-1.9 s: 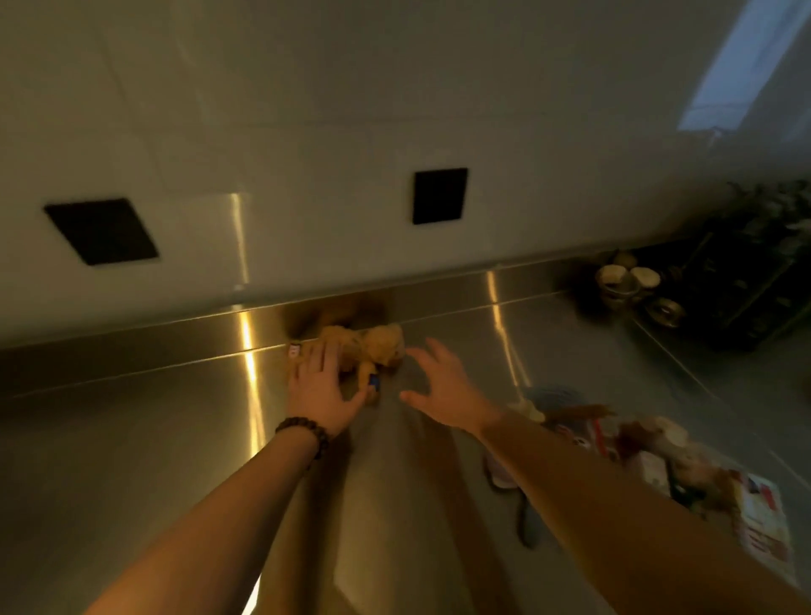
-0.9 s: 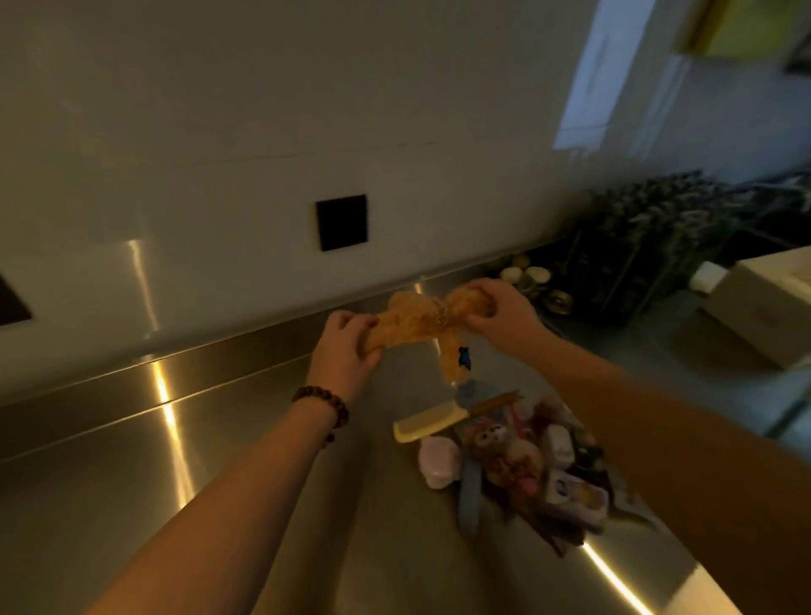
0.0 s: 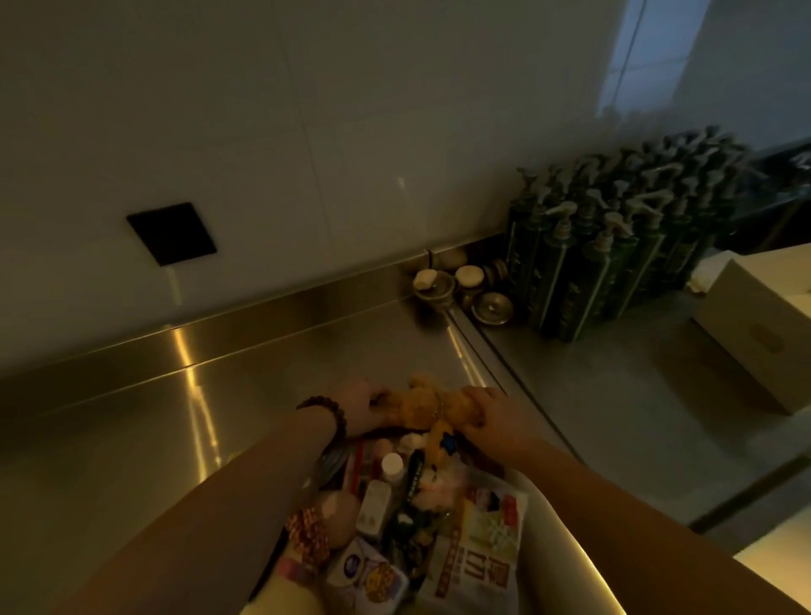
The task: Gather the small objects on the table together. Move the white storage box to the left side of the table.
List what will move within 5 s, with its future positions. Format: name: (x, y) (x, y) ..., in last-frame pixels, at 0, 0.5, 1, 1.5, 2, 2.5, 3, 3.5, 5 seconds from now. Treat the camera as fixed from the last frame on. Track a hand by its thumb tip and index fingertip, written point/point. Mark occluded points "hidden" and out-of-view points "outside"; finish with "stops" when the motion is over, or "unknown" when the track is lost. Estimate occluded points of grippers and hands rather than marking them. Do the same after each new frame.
white storage box: (764, 323) (764, 323) (764, 323) (764, 323) (764, 323) (785, 329) (791, 332) (755, 394) outside
left hand: (404, 416)/(389, 393) (395, 421)/(367, 377) (626, 582)/(549, 499) outside outside outside/(807, 280) outside/(803, 286) outside unknown
right hand: (454, 416)/(460, 385) (478, 446)/(486, 389) outside/(685, 522) outside outside outside outside outside outside

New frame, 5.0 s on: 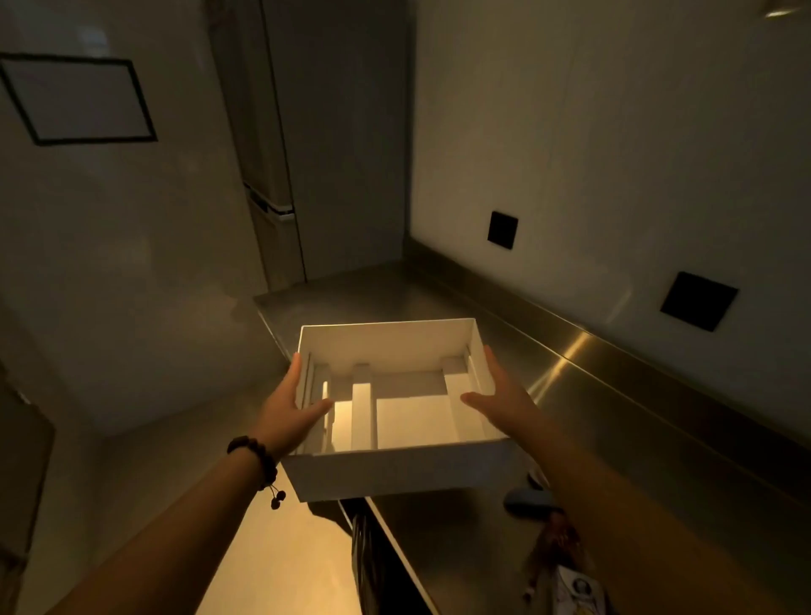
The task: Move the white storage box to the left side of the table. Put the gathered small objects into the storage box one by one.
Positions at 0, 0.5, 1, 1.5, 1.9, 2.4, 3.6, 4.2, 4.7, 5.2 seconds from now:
tan teddy bear: outside outside outside outside outside outside (766, 535) (604, 370) (577, 365) (575, 362)
white storage box: (395, 406) (418, 392) (451, 390) (469, 387) (474, 385) (470, 380) stops
knife with wooden handle and pale yellow blade: (610, 485) (610, 485) (610, 485) (610, 485) (610, 485) (610, 485) (658, 452) (495, 317) (479, 346) (478, 371)
left hand: (334, 397)/(300, 349) (374, 378)/(349, 340) (411, 350)/(380, 321) (422, 347)/(416, 345) (440, 360)/(436, 327) (484, 366)/(489, 325) (696, 476)/(711, 473) (511, 346)/(525, 344) (510, 390)/(520, 391) (492, 414)/(505, 399)
right hand: (456, 393)/(482, 340) (469, 378)/(486, 340) (491, 377)/(559, 375) (513, 375)/(564, 352) (501, 401)/(551, 388) (518, 398)/(570, 388) (771, 542)/(784, 506) (597, 373)/(610, 348) (568, 366)/(588, 344) (566, 365)/(583, 340)

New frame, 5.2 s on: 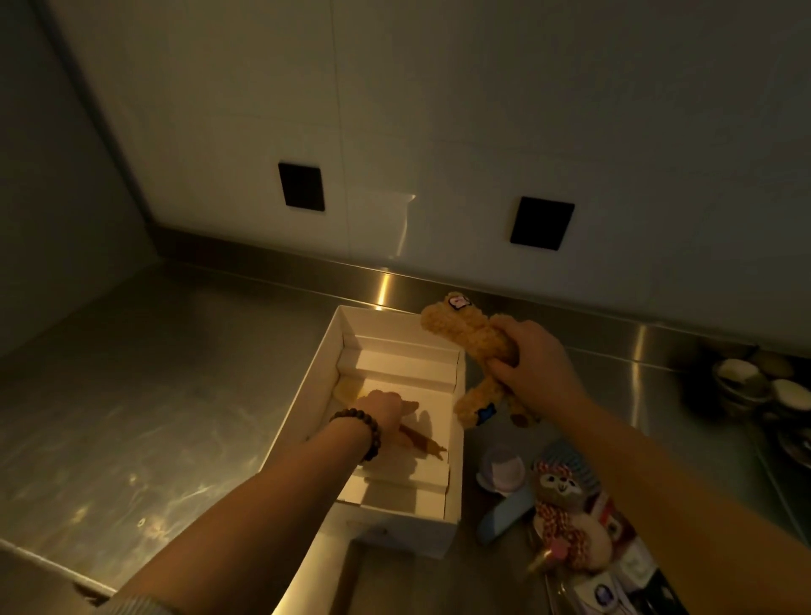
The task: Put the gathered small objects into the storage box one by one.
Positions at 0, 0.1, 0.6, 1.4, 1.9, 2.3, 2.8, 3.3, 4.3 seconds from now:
tan teddy bear: (484, 345) (477, 338) (386, 317) (375, 398) (375, 396) (373, 393) (368, 381) (375, 366) (377, 400)
knife with wooden handle and pale yellow blade: (393, 421) (389, 420) (366, 423) stops
left hand: (415, 443)/(413, 409) (418, 449)/(413, 439) (335, 397)/(322, 332) (338, 408)/(314, 341) stops
right hand: (486, 359)/(487, 318) (479, 353)/(480, 313) (389, 327)/(387, 288) (400, 447)/(377, 371) (389, 429)/(377, 375) (376, 428)/(379, 373) (369, 407)/(375, 366) (387, 395)/(371, 343) (396, 420)/(357, 386)

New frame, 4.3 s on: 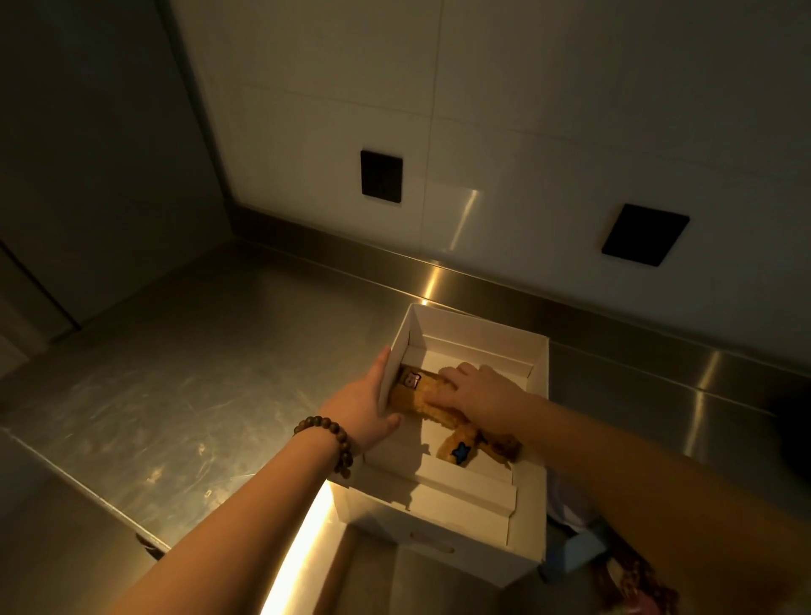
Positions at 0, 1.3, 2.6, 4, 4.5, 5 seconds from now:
tan teddy bear: (441, 406) (470, 423) stops
white and yellow snack packet: hidden hidden outside (473, 359) (433, 368) (439, 371)
small white carton: hidden hidden outside (372, 340) (364, 316) (413, 336)
left hand: (404, 413)/(384, 340) (424, 405)/(406, 333) outside/(739, 613) (364, 340)/(356, 305) (359, 318)/(359, 291) (406, 336)/(414, 310)
right hand: (460, 430)/(422, 388) (483, 418)/(479, 371) outside (503, 345)/(497, 349) (442, 375)/(447, 340) (411, 343)/(412, 316)

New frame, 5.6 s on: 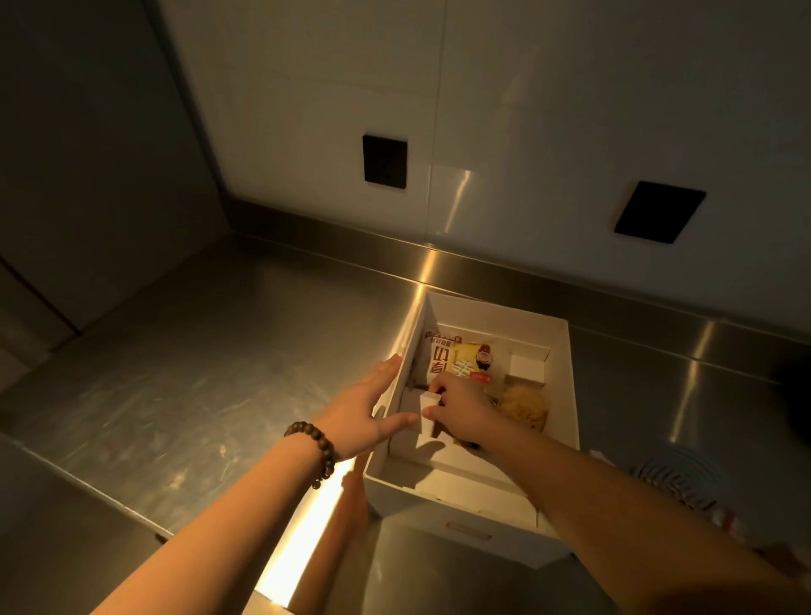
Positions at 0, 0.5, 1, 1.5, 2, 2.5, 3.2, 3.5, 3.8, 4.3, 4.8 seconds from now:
small clear bottle with white cap: hidden hidden hidden hidden hidden outside (773, 420) (536, 378) (477, 390) (474, 399) (473, 399)
small bottle with beige cap: hidden hidden hidden hidden hidden hidden (718, 382) (473, 361) (454, 385) (452, 400) (451, 402)
left hand: (420, 411)/(401, 351) (418, 405)/(405, 347) (420, 404)/(404, 345) (466, 410)/(456, 339) outside/(790, 466) (801, 577)/outside (736, 400)/(735, 382) (485, 363)/(490, 345) (460, 387)/(460, 375) (457, 406)/(461, 389) (620, 423)/(615, 373)
right hand: (424, 407)/(426, 391) (429, 400)/(431, 394) (433, 417)/(432, 401) (491, 413)/(493, 357) outside outside/(800, 555) (781, 423)/(794, 406) (535, 368)/(535, 352) (472, 388)/(467, 373) (469, 400)/(466, 371) (675, 429)/(679, 394)

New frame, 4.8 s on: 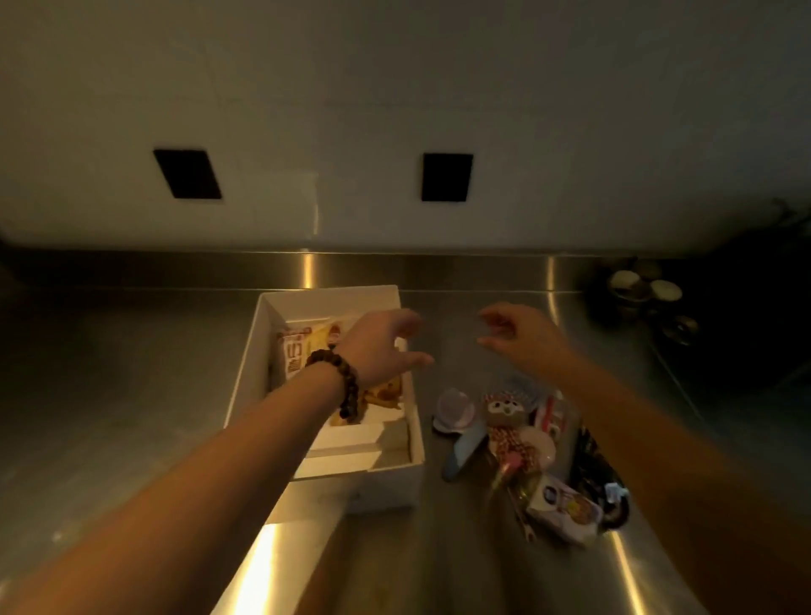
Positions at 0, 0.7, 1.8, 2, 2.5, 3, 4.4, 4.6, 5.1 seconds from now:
cosmetic tube with pink cap: (506, 472) hidden (304, 403) (309, 405) (307, 407) (307, 407) (307, 407) (307, 407) hidden
cartoon-printed tissue pack: (565, 510) (550, 502) (361, 351) (357, 357) (351, 407) (345, 406) (384, 411) stops
plush toy in red checked outfit: (508, 429) (508, 429) (508, 429) (508, 429) (508, 429) (508, 429) (514, 432) (521, 430) (430, 342)
small pink and white plush toy: (617, 435) (617, 435) (617, 435) (617, 435) (617, 435) (617, 435) (614, 437) (606, 430) (519, 329)
left hand: (432, 353)/(424, 314) (529, 464)/(514, 460) (316, 399)/(313, 385) (315, 407)/(313, 383) (279, 395)/(258, 332) (290, 394)/(247, 330) (523, 427)/(507, 393) (529, 421)/(515, 398) (431, 335)/(415, 301)
right hand: (480, 345)/(480, 317) (548, 536)/(543, 468) (353, 380)/(353, 321) (351, 377)/(341, 326) (359, 399)/(357, 384) (330, 399)/(340, 382) (623, 477)/(598, 421) (615, 459)/(599, 423) (516, 345)/(524, 319)

